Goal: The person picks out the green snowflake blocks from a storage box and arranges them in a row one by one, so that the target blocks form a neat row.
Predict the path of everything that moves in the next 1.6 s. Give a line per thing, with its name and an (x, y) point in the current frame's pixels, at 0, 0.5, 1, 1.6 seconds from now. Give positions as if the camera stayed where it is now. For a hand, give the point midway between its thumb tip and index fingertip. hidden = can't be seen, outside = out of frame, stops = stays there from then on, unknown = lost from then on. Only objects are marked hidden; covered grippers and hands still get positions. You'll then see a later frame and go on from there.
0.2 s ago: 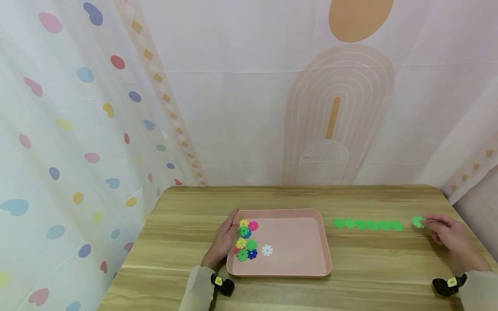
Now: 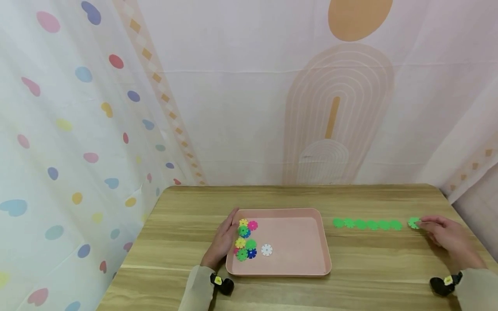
right hand: (402, 220) (399, 222) (399, 222) (368, 206)

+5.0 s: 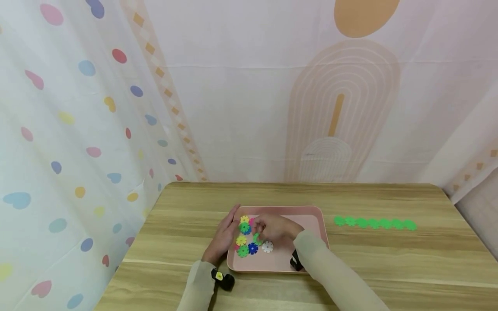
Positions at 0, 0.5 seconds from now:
green snowflake block: (257, 238) (270, 225)
right hand: (246, 236) (258, 222)

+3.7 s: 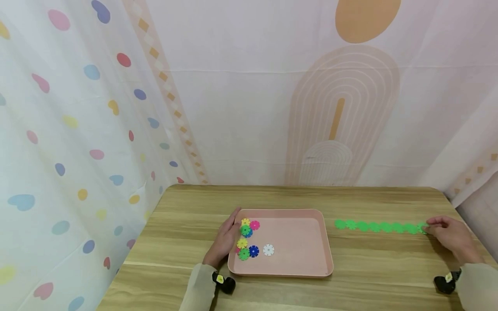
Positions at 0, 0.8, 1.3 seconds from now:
right hand: (413, 224) (383, 209) (332, 203)

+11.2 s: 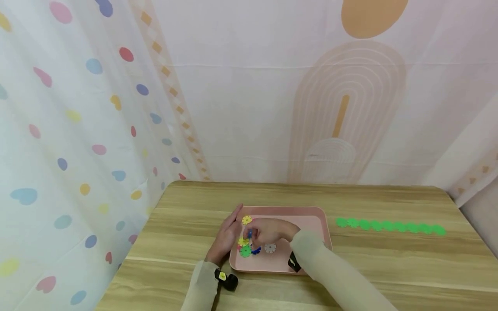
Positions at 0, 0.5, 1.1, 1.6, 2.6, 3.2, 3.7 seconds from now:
green snowflake block: (245, 251) (245, 251) (246, 252) (248, 252) (250, 255) (252, 258) (255, 249)
right hand: (239, 242) (235, 247) (236, 247) (237, 246) (238, 252) (241, 252) (246, 242)

